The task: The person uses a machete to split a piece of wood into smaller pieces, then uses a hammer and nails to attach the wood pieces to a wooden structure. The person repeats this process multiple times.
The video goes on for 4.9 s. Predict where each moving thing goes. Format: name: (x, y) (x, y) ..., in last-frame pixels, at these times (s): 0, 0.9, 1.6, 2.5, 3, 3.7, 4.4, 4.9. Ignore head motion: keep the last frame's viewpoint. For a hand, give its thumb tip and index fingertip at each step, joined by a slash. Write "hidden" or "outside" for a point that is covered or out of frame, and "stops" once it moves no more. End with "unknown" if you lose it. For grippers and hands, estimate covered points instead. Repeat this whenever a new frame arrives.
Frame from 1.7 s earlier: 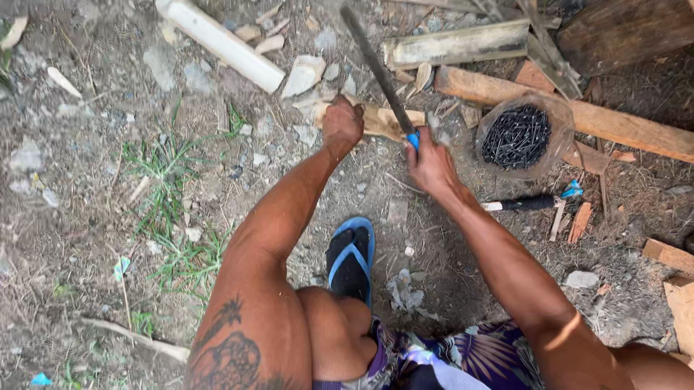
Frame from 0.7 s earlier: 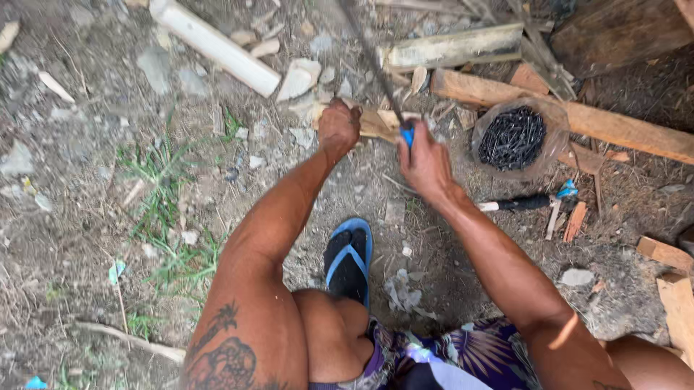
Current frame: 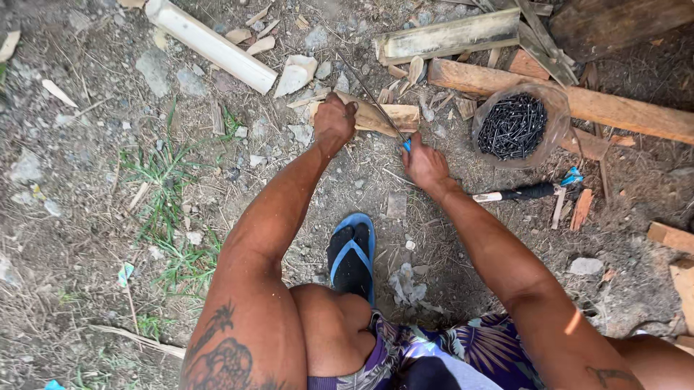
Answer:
machete with blue handle: (380, 108) (384, 136) stops
claw hammer with black grip: (501, 195) (501, 195) (501, 195) (500, 198) (499, 223) outside outside (667, 33)
short split bamboo piece: (364, 115) (531, 200) (691, 134) outside outside outside outside outside
left hand: (355, 101)/(336, 103) (504, 133)/(501, 133) (601, 120)/(601, 106) outside outside outside outside outside
right hand: (403, 152)/(411, 142) (560, 220)/(553, 220) (662, 188)/(661, 175) (505, 222)/(517, 194) (511, 244)/(516, 236) outside outside outside

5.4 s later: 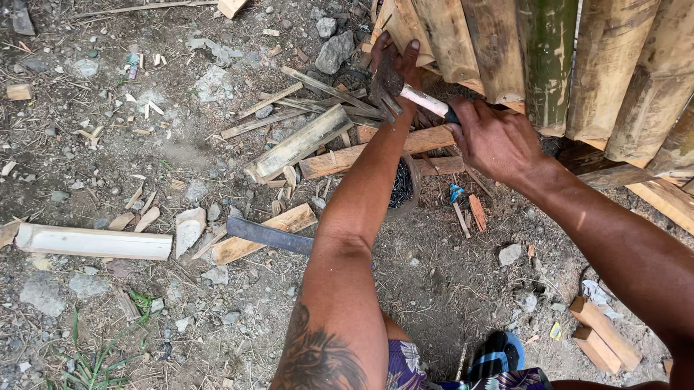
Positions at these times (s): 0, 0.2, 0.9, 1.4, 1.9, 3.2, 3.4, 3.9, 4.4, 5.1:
claw hammer with black grip: (428, 103) (419, 105) (418, 57) (410, 127) (398, 105) (476, 142) (466, 126) (447, 107) (441, 106) (434, 178)
short split bamboo piece: (408, 27) (404, 24) (410, 27) (411, 34) (415, 45) (411, 46) (411, 43) (410, 34) (401, 39) (412, 46)
small dark nail: hidden hidden hidden hidden hidden (406, 74) (407, 70) (411, 61) hidden hidden
left hand: (414, 42)/(387, 29) (411, 44)/(389, 31) (374, 55)/(388, 46) (423, 81)/(424, 71) (428, 85)/(419, 77) (399, 80)/(390, 62) (404, 72)/(401, 68) (400, 72)/(392, 48) (379, 70)/(390, 63) (384, 68)/(393, 44)
right hand: (457, 124)/(462, 105) (453, 125)/(457, 104) (444, 90)/(464, 82) (448, 79)/(453, 68) (435, 96)/(455, 87) (493, 159)/(506, 156) (486, 143)/(499, 136) (464, 122)/(485, 118) (463, 123)/(483, 122) (457, 138)/(470, 133)

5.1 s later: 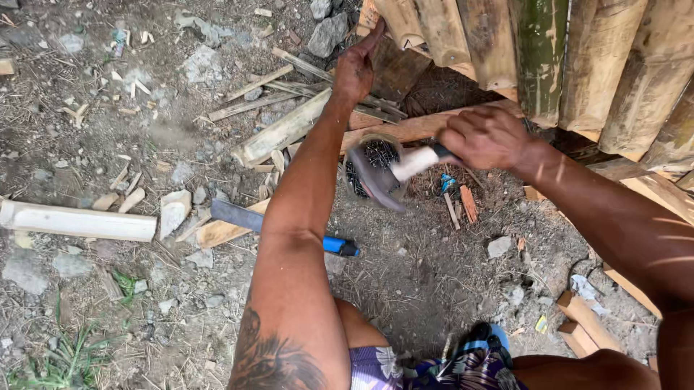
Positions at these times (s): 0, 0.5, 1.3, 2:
claw hammer with black grip: (418, 161) (426, 109) (434, 79) (454, 233)
short split bamboo piece: (401, 22) (398, 22) (401, 29) outside
left hand: (374, 46)/(383, 20) (341, 51)/(377, 25) (362, 55)/(377, 32) (447, 102)/(465, 101)
right hand: (446, 120)/(460, 114) (451, 117)/(468, 106) (456, 107)/(482, 102) (473, 238)/(478, 224)

